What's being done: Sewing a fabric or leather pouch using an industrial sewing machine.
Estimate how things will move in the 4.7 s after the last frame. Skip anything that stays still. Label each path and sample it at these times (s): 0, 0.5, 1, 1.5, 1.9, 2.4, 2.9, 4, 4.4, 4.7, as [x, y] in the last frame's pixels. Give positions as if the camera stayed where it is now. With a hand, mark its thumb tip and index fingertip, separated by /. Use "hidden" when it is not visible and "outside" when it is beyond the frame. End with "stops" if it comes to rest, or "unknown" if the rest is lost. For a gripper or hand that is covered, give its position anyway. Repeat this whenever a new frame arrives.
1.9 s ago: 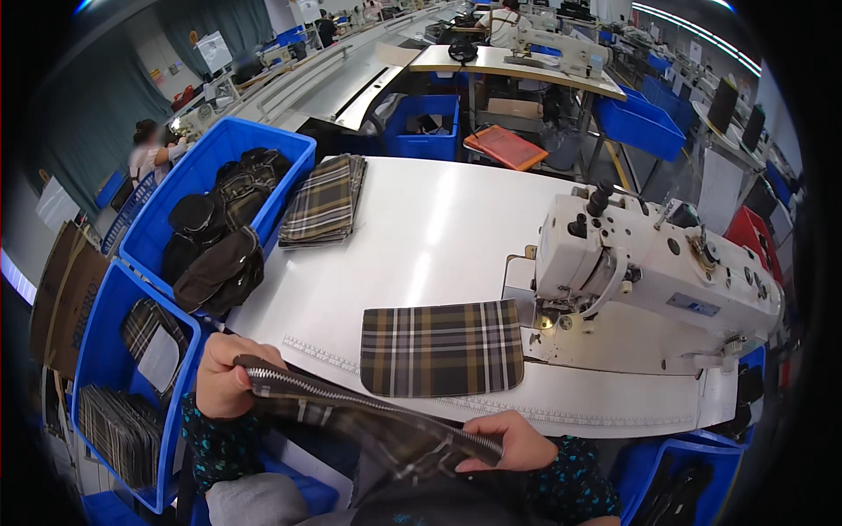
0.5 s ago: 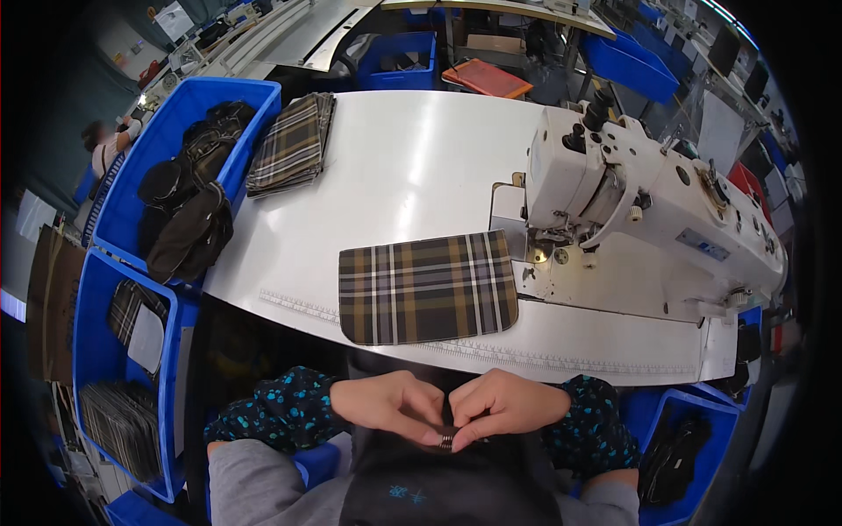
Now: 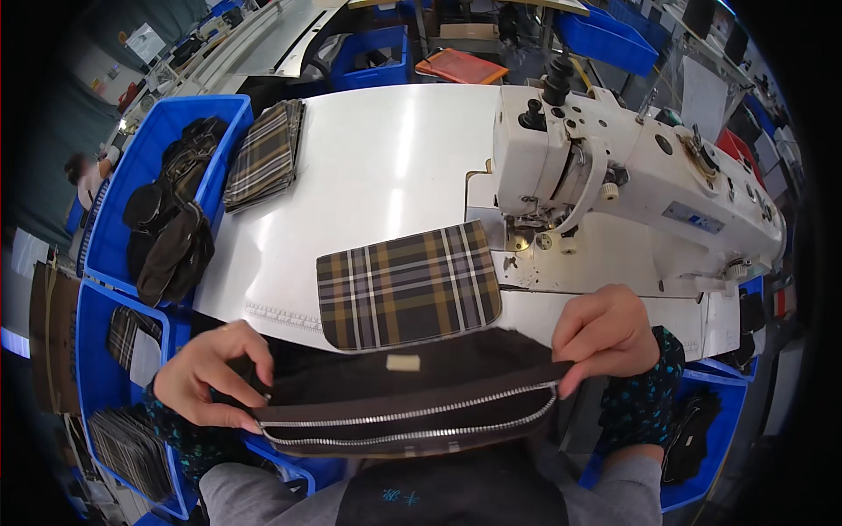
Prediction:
dark brown zippered pouch piece: [408, 394] [410, 282] [407, 294] [418, 299] [409, 286] [410, 280] [409, 282] [426, 245] [424, 229] [420, 233]
plaid fabric panel: [409, 285] [409, 285] [409, 285] [409, 285] [409, 285] [432, 346] [435, 349] [446, 308] [384, 272] [373, 279]
left hand: [253, 434]/[258, 412] [434, 268]/[422, 228] [469, 259]/[456, 249] [478, 258]/[471, 251] [476, 252]/[470, 251] [479, 249]/[470, 243] [474, 255]/[463, 251] [479, 225]/[475, 203] [468, 292]/[494, 271] [465, 303]/[492, 280]
right hand: [565, 402]/[570, 375] [490, 321]/[484, 306] [489, 348]/[483, 323] [496, 324]/[489, 306] [497, 325]/[491, 307] [495, 322]/[492, 304] [494, 326]/[491, 304] [506, 284]/[507, 274] [507, 304]/[508, 292] [500, 330]/[496, 312]

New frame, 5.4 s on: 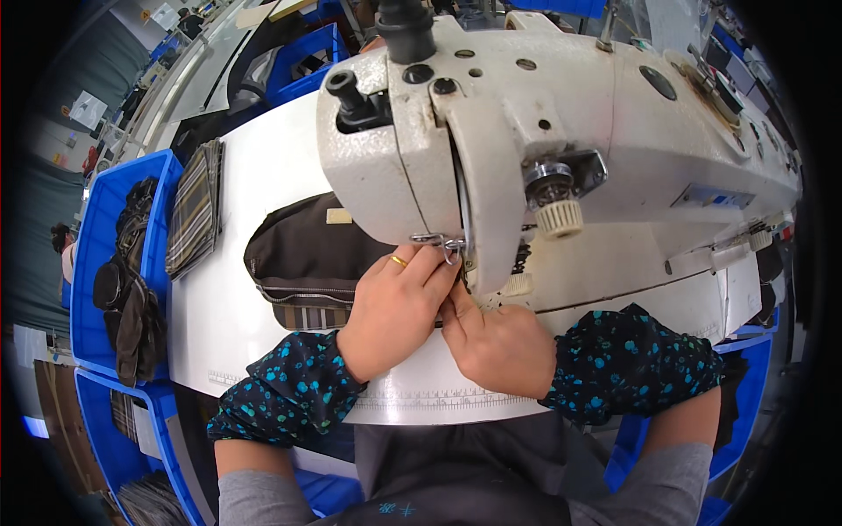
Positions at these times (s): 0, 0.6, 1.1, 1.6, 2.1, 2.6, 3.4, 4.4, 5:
dark brown zippered pouch piece: [345, 252] [344, 250] [343, 249] [336, 262] [336, 269] [348, 297] [377, 351] [371, 355] [380, 358]
plaid fabric panel: [320, 316] [314, 309] [313, 306] [316, 330] [339, 354] [365, 377] [415, 388] [416, 390] [442, 382]
left hand: [437, 298]/[450, 261] [423, 306]/[451, 271] [431, 304]/[451, 271] [429, 296]/[443, 268] [432, 298]/[440, 271] [410, 288]/[443, 266] [424, 279]/[436, 257] [413, 317]/[441, 292] [429, 292]/[443, 274]
right hand: [463, 329]/[459, 303] [463, 334]/[450, 305] [461, 338]/[445, 302] [466, 316]/[449, 292] [464, 326]/[449, 289] [468, 321]/[455, 295] [467, 309]/[471, 305] [454, 371]/[446, 339] [452, 394]/[461, 326]

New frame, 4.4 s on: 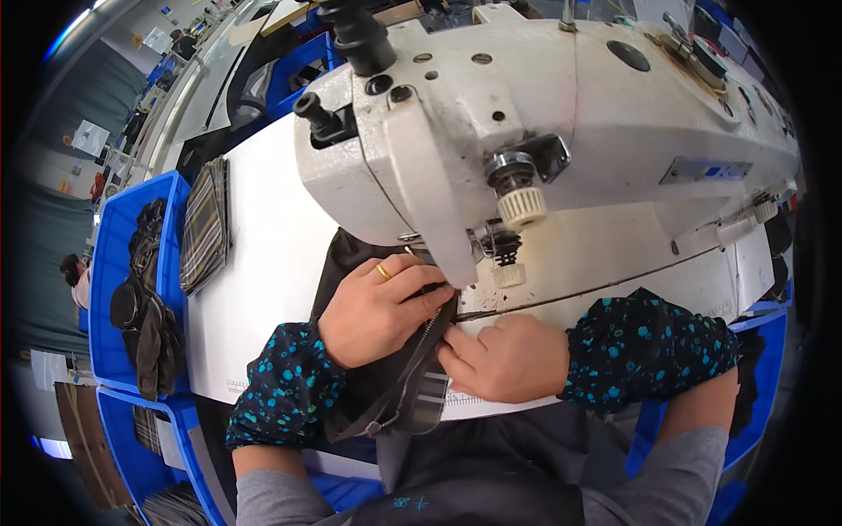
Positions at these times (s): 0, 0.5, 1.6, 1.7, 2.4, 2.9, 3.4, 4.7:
dark brown zippered pouch piece: [382, 355] [390, 358] [395, 317] [391, 309] [382, 282] [367, 276] [357, 258] [371, 261]
plaid fabric panel: [428, 388] [453, 379] [460, 291] [411, 387] [406, 341] [426, 293] [434, 260] [438, 260]
left hand: [420, 316]/[445, 290] [434, 290]/[446, 272] [443, 335]/[466, 313] [442, 321]/[463, 300] [423, 281]/[426, 254] [343, 211]/[333, 199] [446, 322]/[465, 281] [445, 329]/[461, 306]
right hand: [464, 367]/[454, 336] [464, 390]/[468, 322] [481, 379]/[475, 352] [477, 368]/[472, 337] [468, 306]/[448, 277] [465, 334]/[471, 330] [470, 321]/[481, 323] [476, 351]/[462, 330]

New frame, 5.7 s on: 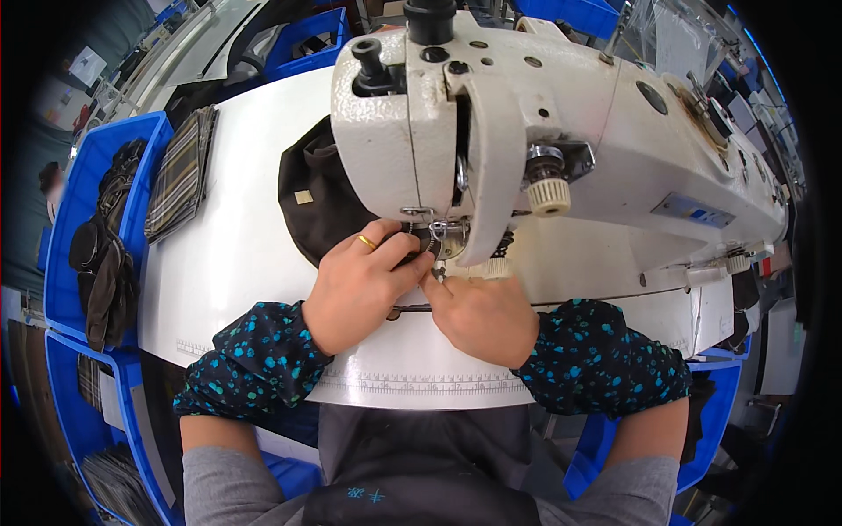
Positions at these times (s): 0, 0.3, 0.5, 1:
dark brown zippered pouch piece: [339, 204] [333, 208] [331, 213] [323, 242]
left hand: [402, 282]/[427, 256] [399, 280]/[429, 252] [411, 275]/[432, 244] [394, 298]/[424, 244]

